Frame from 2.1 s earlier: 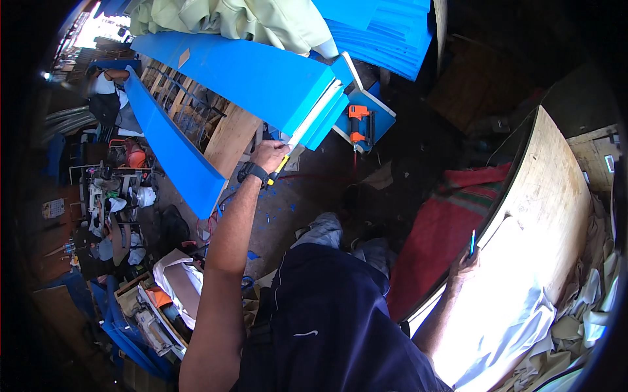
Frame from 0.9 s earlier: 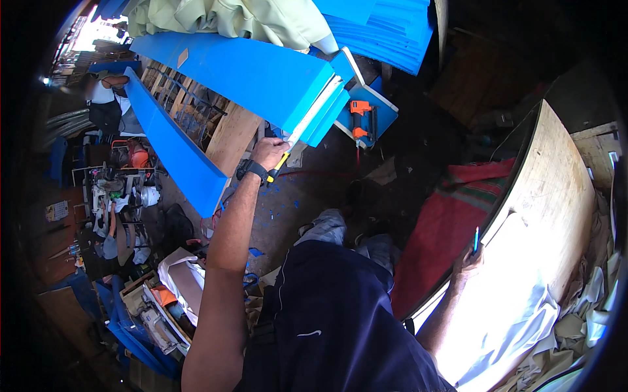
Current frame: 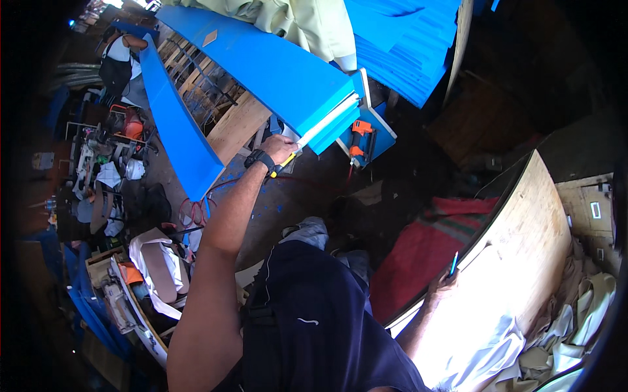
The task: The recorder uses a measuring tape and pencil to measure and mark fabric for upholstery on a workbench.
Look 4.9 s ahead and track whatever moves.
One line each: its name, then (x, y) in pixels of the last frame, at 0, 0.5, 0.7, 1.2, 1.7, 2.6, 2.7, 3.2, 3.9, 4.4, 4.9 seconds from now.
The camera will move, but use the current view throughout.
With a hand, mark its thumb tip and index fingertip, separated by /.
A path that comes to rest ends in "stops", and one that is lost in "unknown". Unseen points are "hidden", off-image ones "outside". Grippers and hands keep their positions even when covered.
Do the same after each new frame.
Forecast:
yellow tape measure: (311, 134) (313, 134) (312, 133) (316, 138) (404, 253) (386, 329) stops
blue pencil: (453, 265) (454, 262) (455, 262) (453, 261) (371, 294) (347, 318) (351, 317) (358, 308) (360, 308) (357, 308) (349, 316)
left hand: (298, 146)/(293, 146) (300, 145)/(295, 147) (299, 145)/(294, 147) (303, 150)/(299, 150) (389, 243)/(384, 237) (408, 320)/(413, 313) stops
right hand: (449, 265)/(449, 270) (450, 265)/(450, 267) (449, 264)/(450, 267) (448, 264)/(453, 261) (364, 299)/(364, 301) (345, 318)/(341, 315) (349, 316)/(345, 314) (357, 308)/(353, 305) (360, 308)/(355, 303) (357, 309)/(352, 302) (358, 320)/(354, 305)

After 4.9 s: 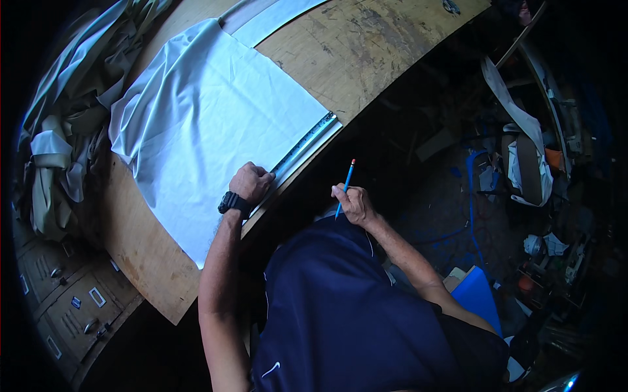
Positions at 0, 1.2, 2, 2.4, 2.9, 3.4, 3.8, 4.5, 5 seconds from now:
yellow tape measure: (294, 154) (298, 149) (299, 150) (296, 152) (257, 118) stops
blue pencil: (345, 188) (308, 166) (308, 165) (314, 159) (330, 150) (310, 140) (290, 134) (269, 130) (270, 131)
left hand: (272, 175)/(265, 178) (274, 177)/(268, 180) (275, 178)/(268, 182) (274, 178)/(268, 183) (234, 142)/(231, 146) stops
right hand: (335, 187)/(340, 199) (289, 173)/(288, 173) (289, 173)/(290, 173) (294, 173)/(295, 174) (315, 147)/(318, 147) (291, 144)/(294, 142) (268, 142)/(270, 142) (249, 138)/(250, 139) (250, 139)/(250, 139)

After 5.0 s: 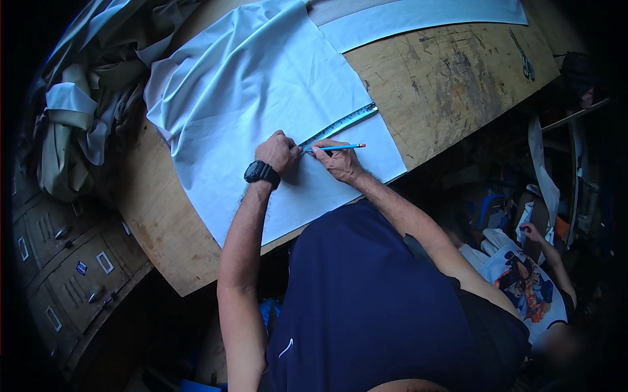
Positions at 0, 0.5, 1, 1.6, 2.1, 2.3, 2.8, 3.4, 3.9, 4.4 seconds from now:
yellow tape measure: (329, 129) (320, 135) (310, 140) (311, 143) (306, 141) (286, 156) (279, 207) (348, 372) stops
blue pencil: (336, 148) (334, 146) (359, 148) (409, 48) (407, 41) (404, 34) (347, 104) (262, 230) (264, 224) (266, 221)
right hand: (314, 150)/(312, 148) (314, 151)/(314, 151) (341, 158)/(342, 159) (411, 54)/(420, 54) (412, 49)/(420, 49) (408, 41)/(415, 39) (290, 81)/(283, 74) (267, 218)/(261, 217) stops

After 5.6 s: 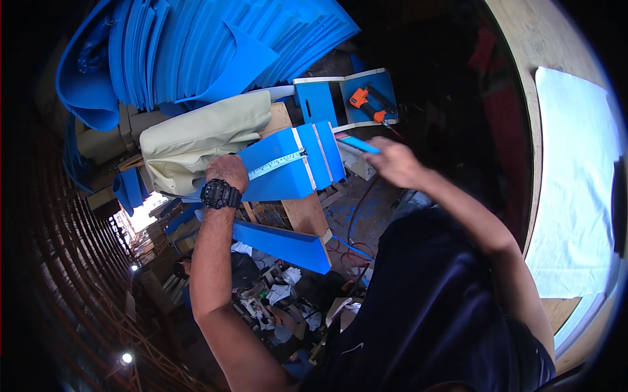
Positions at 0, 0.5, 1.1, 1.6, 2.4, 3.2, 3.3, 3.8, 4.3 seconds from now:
yellow tape measure: (268, 168) (266, 169) (264, 171) (275, 166) (281, 163) (285, 163) (287, 163) stops
blue pencil: (359, 145) (308, 155) (304, 158) (306, 157) (306, 157) (312, 150) (315, 148) (320, 143) (313, 154)
left hand: (234, 170)/(233, 170) (233, 172)/(231, 173) (233, 176)/(228, 174) (250, 168)/(246, 166) (267, 165)/(255, 161) (272, 167)/(256, 164) (275, 167)/(259, 166) (279, 160)/(265, 158) (280, 160)/(265, 156)
right hand: (373, 157)/(369, 147) (318, 170)/(309, 154) (316, 174)/(306, 156) (321, 175)/(309, 155) (323, 176)/(309, 157) (324, 170)/(313, 150) (326, 168)/(315, 149) (326, 159)/(325, 148) (324, 166)/(319, 156)

